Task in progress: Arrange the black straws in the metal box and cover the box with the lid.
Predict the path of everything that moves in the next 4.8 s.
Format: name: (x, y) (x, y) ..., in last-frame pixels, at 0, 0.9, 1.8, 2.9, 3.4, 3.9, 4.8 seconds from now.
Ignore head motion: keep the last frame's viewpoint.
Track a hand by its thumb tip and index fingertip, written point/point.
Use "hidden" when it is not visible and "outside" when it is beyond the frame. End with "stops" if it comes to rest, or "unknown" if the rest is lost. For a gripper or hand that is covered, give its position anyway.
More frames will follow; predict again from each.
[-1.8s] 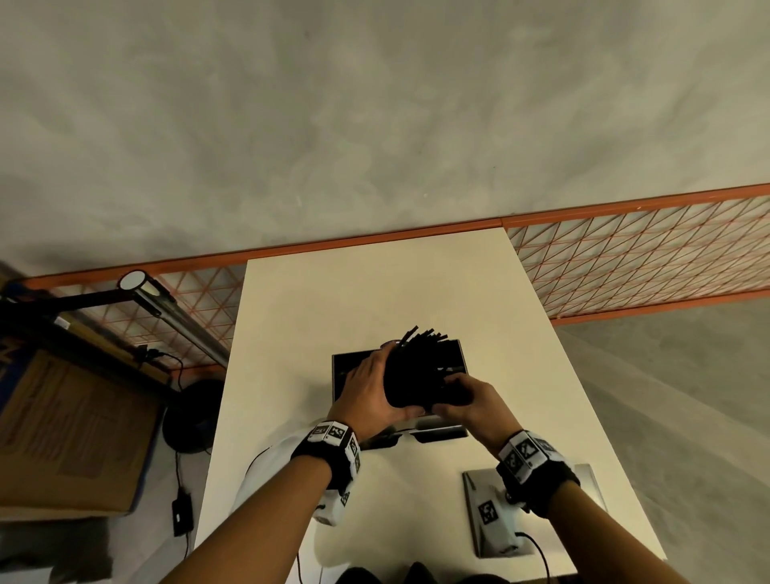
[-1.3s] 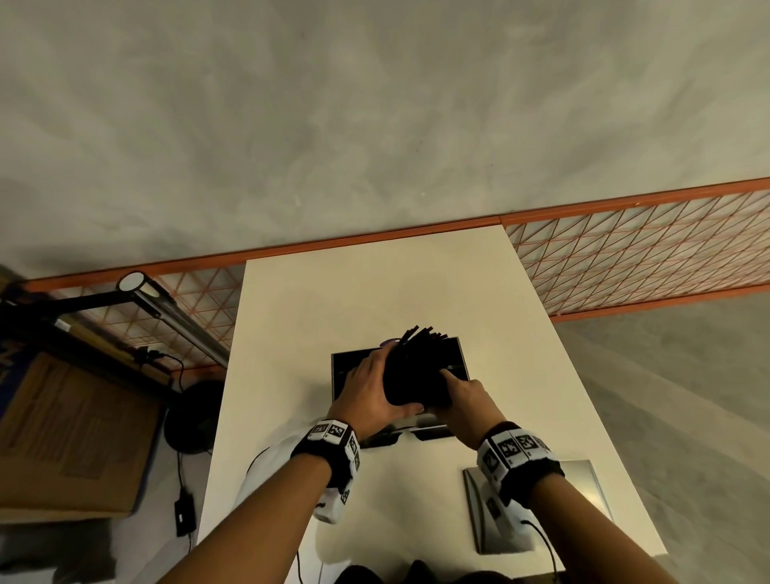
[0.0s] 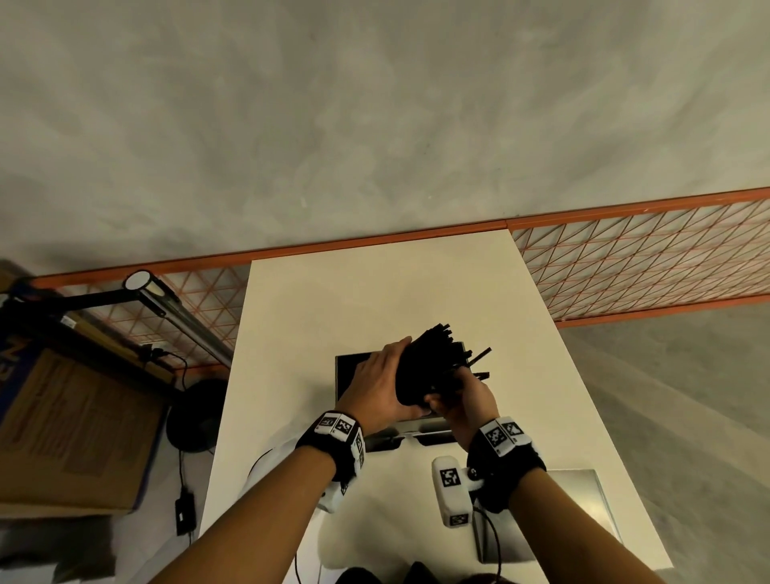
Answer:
bundle of black straws: (431, 367) (436, 373) (424, 375) (431, 354) (428, 373) (424, 378) (404, 389)
left hand: (427, 409)/(407, 338) (424, 393)/(426, 340) (419, 429)/(403, 349) (433, 376)/(415, 333) (425, 411)/(410, 352) (434, 405)/(439, 353) (423, 436)/(405, 384)
right hand: (450, 374)/(437, 375) (458, 363)/(449, 385) (444, 370)/(442, 393) (428, 383)/(427, 380) (437, 392)/(433, 387) (457, 361)/(469, 347) (406, 395)/(413, 386)

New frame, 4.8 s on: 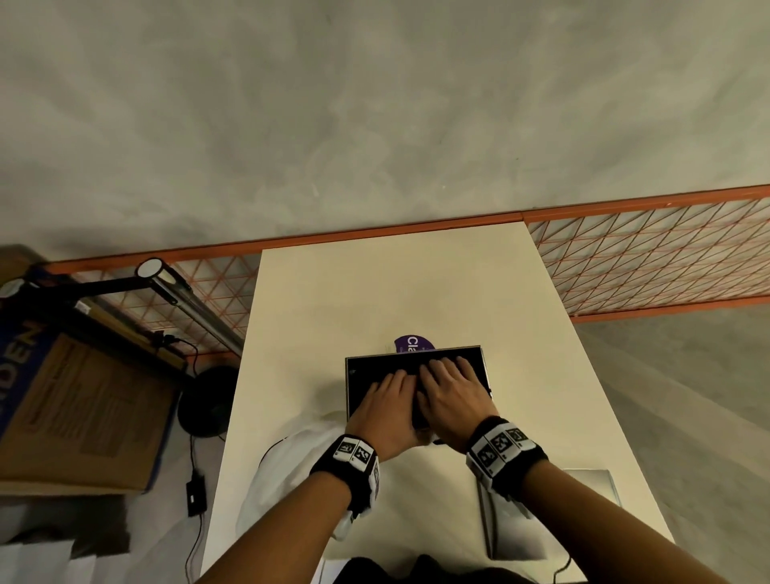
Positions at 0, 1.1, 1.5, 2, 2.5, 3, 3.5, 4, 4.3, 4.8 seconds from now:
bundle of black straws: (416, 384) (417, 396) (417, 400) (418, 406) (417, 406) (418, 407) (418, 409) (417, 409) (416, 406) (421, 385)
left hand: (435, 432)/(417, 379) (442, 441)/(416, 378) (441, 442)/(414, 385) (441, 447)/(413, 391) (440, 445)/(407, 394) (440, 446)/(410, 393) (440, 446)/(413, 396) (446, 447)/(409, 384) (439, 441)/(409, 373) (440, 417)/(428, 379)
right hand: (418, 391)/(425, 381) (421, 391)/(424, 388) (408, 391)/(403, 371) (409, 390)/(406, 373) (398, 385)/(396, 374) (397, 385)/(394, 363) (407, 390)/(401, 372) (411, 395)/(401, 381) (404, 389)/(409, 373) (421, 356)/(432, 364)

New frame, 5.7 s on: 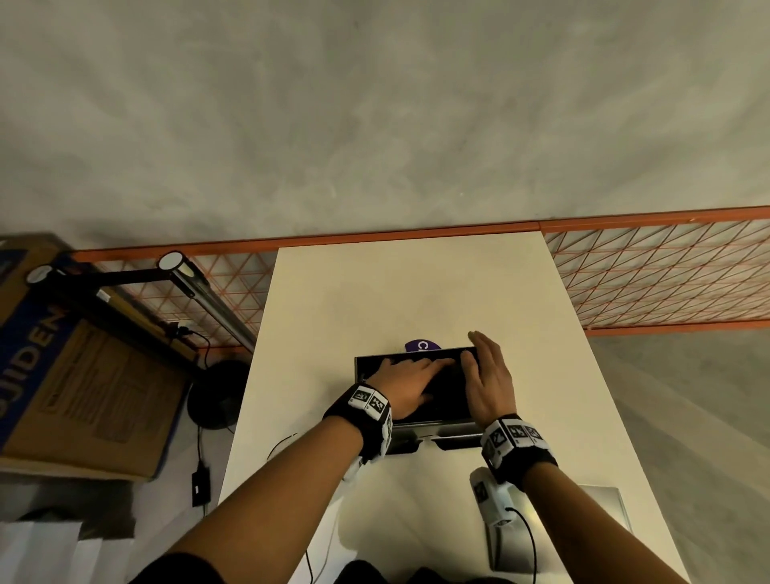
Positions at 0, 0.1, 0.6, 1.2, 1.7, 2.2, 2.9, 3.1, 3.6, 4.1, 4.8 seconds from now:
left hand: (432, 396)/(450, 357) (436, 397)/(446, 358) (428, 412)/(428, 359) (410, 401)/(442, 359) (428, 436)/(426, 370) (429, 437)/(425, 365) (430, 434)/(424, 361) (433, 431)/(423, 361) (436, 409)/(425, 356) (424, 398)/(424, 373) (444, 396)/(437, 362)
right hand: (469, 353)/(471, 334) (466, 358)/(466, 343) (465, 357)/(471, 339) (460, 392)/(458, 397) (430, 429)/(455, 405) (413, 431)/(432, 398) (443, 439)/(446, 403) (446, 432)/(457, 409) (467, 401)/(470, 400) (457, 385)/(460, 379) (458, 357)/(461, 365)

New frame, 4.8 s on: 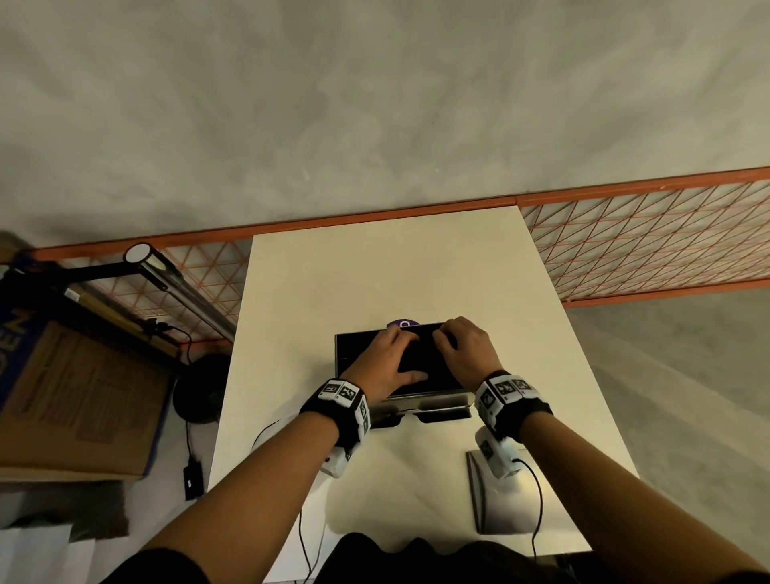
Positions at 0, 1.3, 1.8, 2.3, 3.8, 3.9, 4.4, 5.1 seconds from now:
bundle of black straws: (416, 360) (406, 377) (407, 387) stops
open metal box: (404, 373) (406, 381) (408, 386) stops
left hand: (425, 372)/(417, 339) (416, 419)/(403, 382) (419, 428)/(405, 367) (420, 429)/(403, 369) (425, 425)/(400, 385) (425, 429)/(399, 385) (424, 426)/(397, 382) (430, 432)/(398, 364)
right hand: (437, 333)/(441, 341) (411, 391)/(414, 383) (415, 392)/(417, 387) (411, 386)/(416, 386) (394, 378)/(395, 354) (396, 380)/(393, 356) (393, 376)/(398, 357) (396, 394)/(407, 370)

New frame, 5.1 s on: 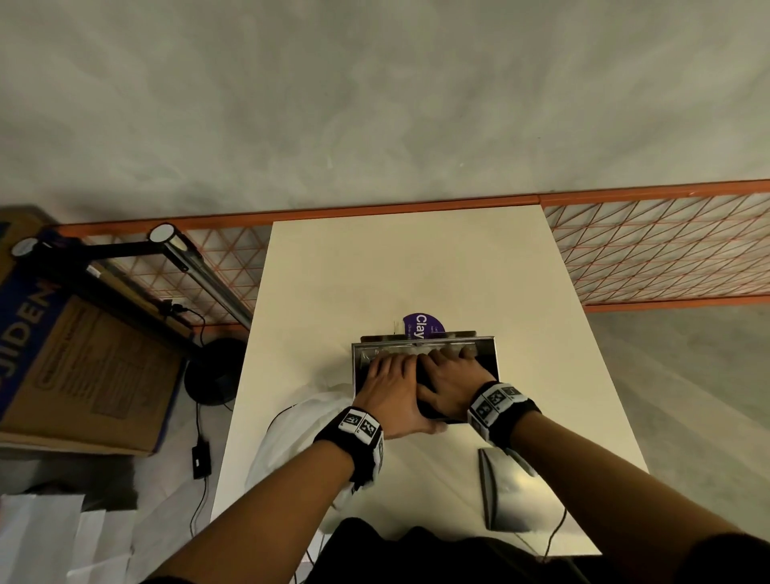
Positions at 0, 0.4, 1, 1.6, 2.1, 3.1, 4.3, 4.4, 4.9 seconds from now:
left hand: (446, 426)/(415, 357) (439, 423)/(419, 365) (442, 434)/(425, 376) (436, 422)/(425, 369) (433, 428)/(421, 373) (436, 432)/(422, 381) (439, 422)/(419, 371) (439, 424)/(420, 367) (435, 418)/(417, 380)
right hand: (414, 386)/(425, 363) (426, 385)/(435, 377) (427, 380)/(438, 379) (422, 395)/(439, 372) (421, 420)/(437, 375) (423, 423)/(435, 379) (420, 414)/(435, 379) (420, 417)/(434, 382) (421, 414)/(426, 368)

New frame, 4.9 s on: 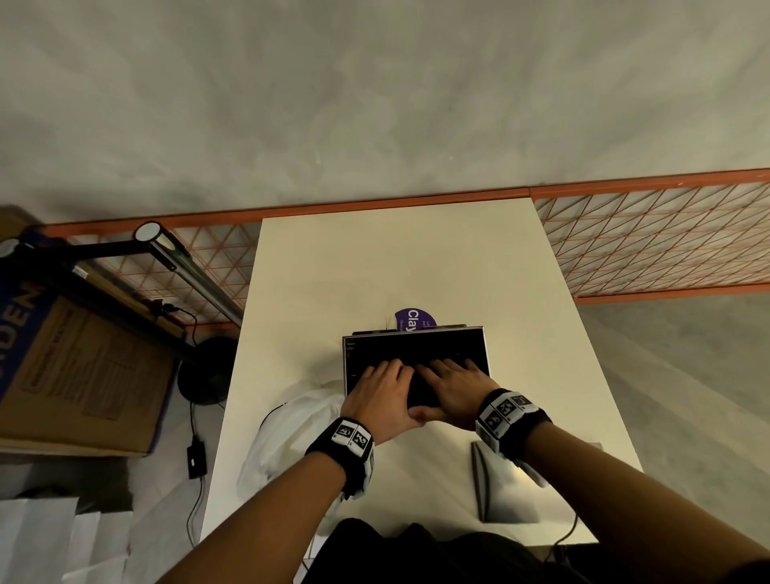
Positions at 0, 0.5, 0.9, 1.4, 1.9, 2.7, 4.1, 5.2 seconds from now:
bundle of black straws: (416, 370) (415, 366) (415, 366) (415, 368) (415, 367) (416, 371) (418, 348) (417, 369)
left hand: (426, 413)/(409, 376) (428, 413)/(411, 369) (428, 412)/(409, 374) (429, 416)/(412, 372) (425, 413)/(413, 372) (427, 416)/(413, 374) (428, 363)/(412, 344) (411, 412)/(412, 381)
right hand: (412, 410)/(417, 363) (410, 406)/(428, 376) (410, 407)/(421, 369) (410, 411)/(425, 383) (412, 409)/(419, 367) (411, 415)/(420, 367) (434, 356)/(439, 347) (427, 424)/(420, 400)

